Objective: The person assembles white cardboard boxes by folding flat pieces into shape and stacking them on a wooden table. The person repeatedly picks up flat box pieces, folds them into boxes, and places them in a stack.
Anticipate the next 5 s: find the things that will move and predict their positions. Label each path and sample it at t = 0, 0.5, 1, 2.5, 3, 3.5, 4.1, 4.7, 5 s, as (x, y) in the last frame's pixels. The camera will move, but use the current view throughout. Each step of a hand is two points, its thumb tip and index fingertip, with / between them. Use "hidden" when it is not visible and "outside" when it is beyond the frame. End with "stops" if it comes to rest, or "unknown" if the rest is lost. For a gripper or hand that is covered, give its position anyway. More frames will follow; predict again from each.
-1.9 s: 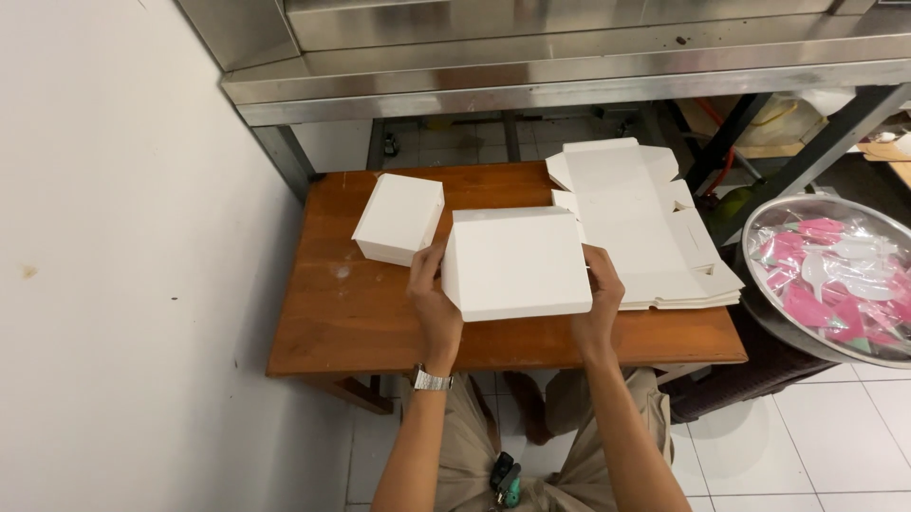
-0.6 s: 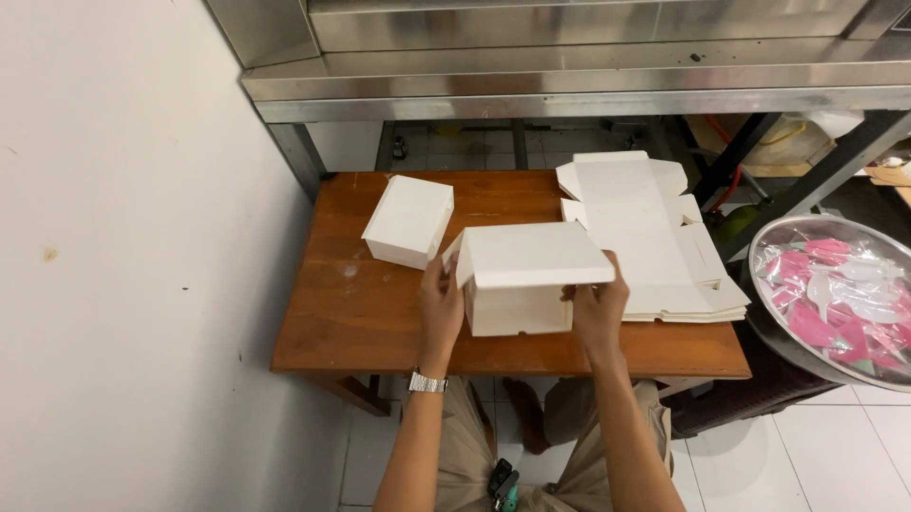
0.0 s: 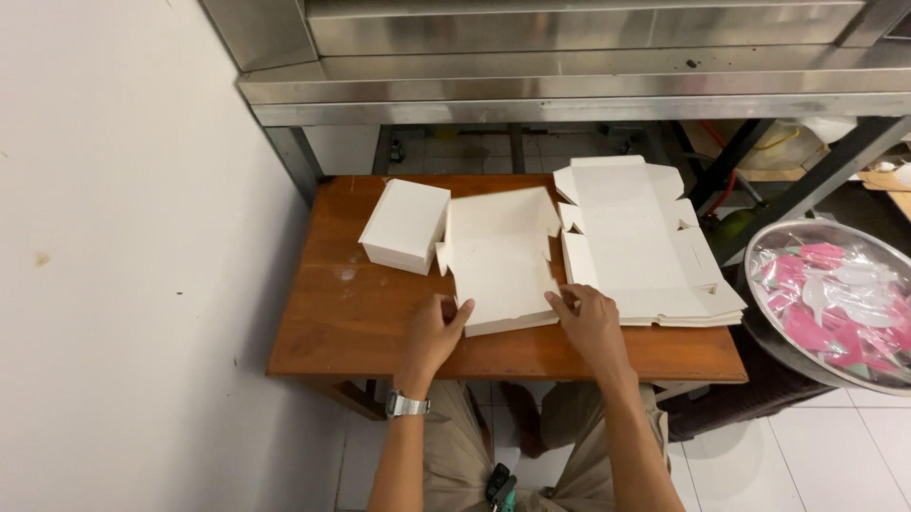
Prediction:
white cardboard box: (501, 266) (502, 276) (506, 263) (640, 223) (626, 230) (626, 236) (624, 240) (631, 233) (634, 236)
left hand: (475, 298)/(448, 301) (450, 339)/(451, 314) (469, 335)/(456, 323) (654, 289)/(658, 272) (635, 278)/(607, 247) (623, 231)/(601, 207) (628, 194)/(608, 165) (650, 332)/(642, 278) (648, 329)/(639, 286)
right hand: (549, 294)/(563, 291) (560, 331)/(558, 305) (591, 318)/(599, 315) (681, 268)/(676, 247) (648, 260)/(656, 246) (636, 222)/(653, 207) (653, 173)/(661, 164) (666, 276)/(675, 256) (648, 329)/(650, 293)

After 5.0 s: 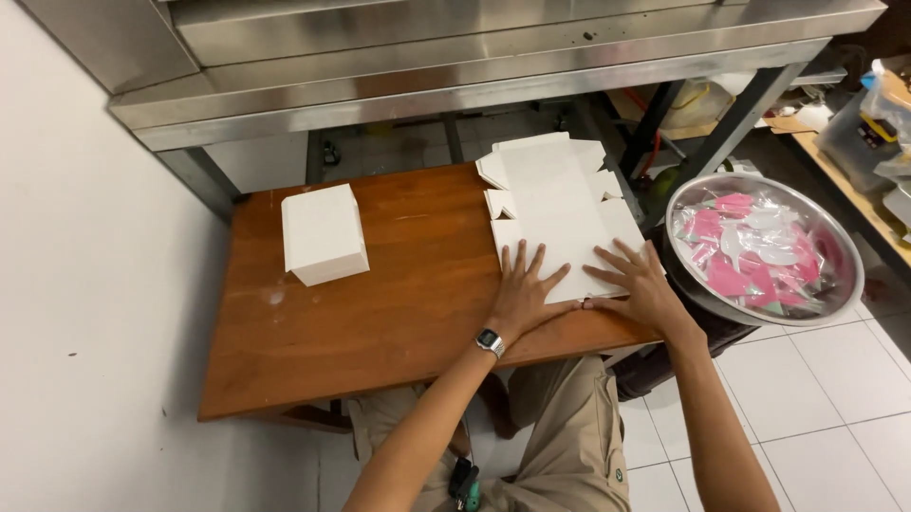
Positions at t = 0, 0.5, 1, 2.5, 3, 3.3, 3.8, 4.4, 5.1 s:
white cardboard box: (325, 233) (325, 233) (362, 239) (434, 246) (429, 239) (429, 240) (423, 237) (407, 261) (423, 255)
pink item in clear plastic packet: hidden hidden hidden (436, 270) (441, 261) (480, 245) (806, 250) hidden hidden
left hand: (582, 308)/(570, 267) (533, 291)/(514, 243) (306, 251)/(312, 290) (418, 320)/(382, 267) (425, 334)/(375, 241) (431, 328)/(377, 237) (434, 328)/(378, 237) (370, 273)/(353, 250) (358, 251)/(359, 254)
right hand: (584, 308)/(582, 271) (605, 292)/(604, 261) (498, 317)/(489, 308) (433, 248)/(442, 193) (445, 269)/(448, 266) (493, 236)/(489, 230) (782, 249)/(823, 251) (446, 277)/(467, 228) (464, 247)/(465, 250)

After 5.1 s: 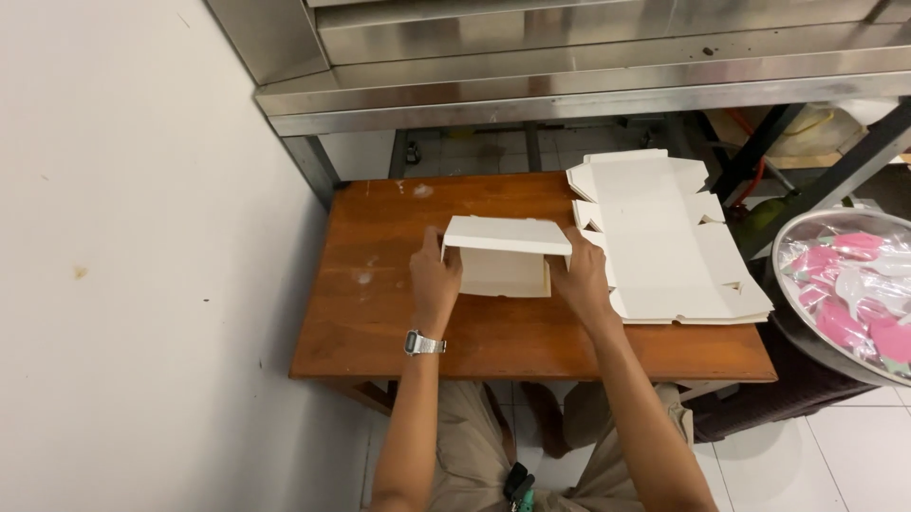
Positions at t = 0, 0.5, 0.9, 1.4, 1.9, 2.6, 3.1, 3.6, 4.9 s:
white cardboard box: (505, 256) (515, 246) (517, 255) (497, 248) (500, 231) (513, 259) (509, 270) (507, 275) (501, 264)
left hand: (450, 243)/(451, 247) (456, 245)/(455, 235) (457, 226)/(456, 234) (464, 254)/(431, 229) (459, 278)/(454, 256) (466, 282)/(460, 258) (462, 298)/(459, 270) (443, 336)/(441, 322) (501, 271)/(477, 243)
right hand: (552, 252)/(553, 255) (566, 245)/(570, 232) (568, 229)/(568, 235) (532, 266)/(551, 252) (556, 269)/(556, 256) (568, 278)/(562, 262) (570, 290)/(559, 267) (561, 331)/(555, 311) (496, 272)/(516, 249)

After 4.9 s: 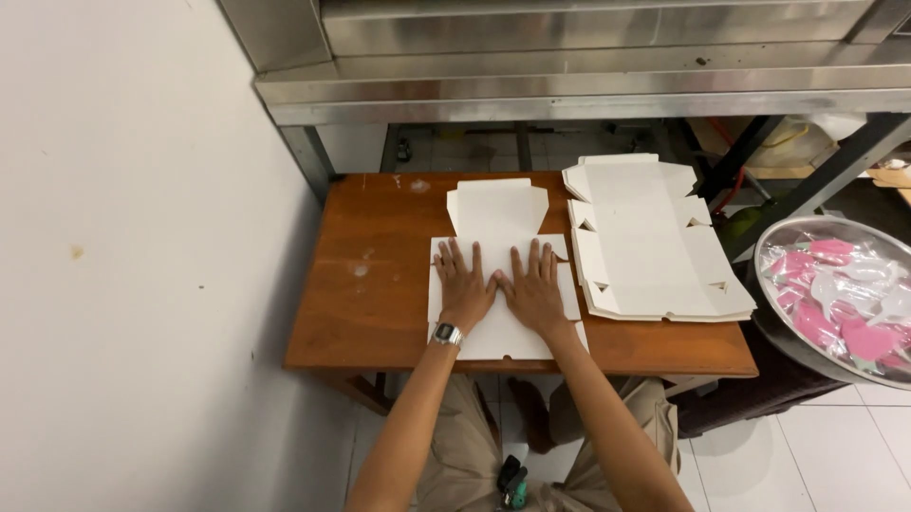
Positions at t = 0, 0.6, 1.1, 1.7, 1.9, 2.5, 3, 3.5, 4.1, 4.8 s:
white cardboard box: (500, 267) (493, 262) (496, 301) (641, 267) (653, 232) (645, 233) (634, 239) (634, 245) stops
left hand: (499, 275)/(476, 246) (477, 252)/(447, 229) (423, 248)/(404, 242) (572, 204)/(565, 194) (607, 172)/(580, 164) (651, 289)/(644, 258) (638, 258)/(626, 231) (620, 226)/(596, 200) (637, 214)/(622, 190) (606, 243)/(584, 246)
right hand: (495, 276)/(514, 253) (489, 331)/(493, 275) (529, 360)/(511, 356) (694, 363)/(659, 345) (685, 312)/(657, 296) (649, 298)/(649, 284) (664, 245)/(671, 239) (661, 225)/(678, 210) (652, 202)/(656, 187) (699, 237)/(703, 250)

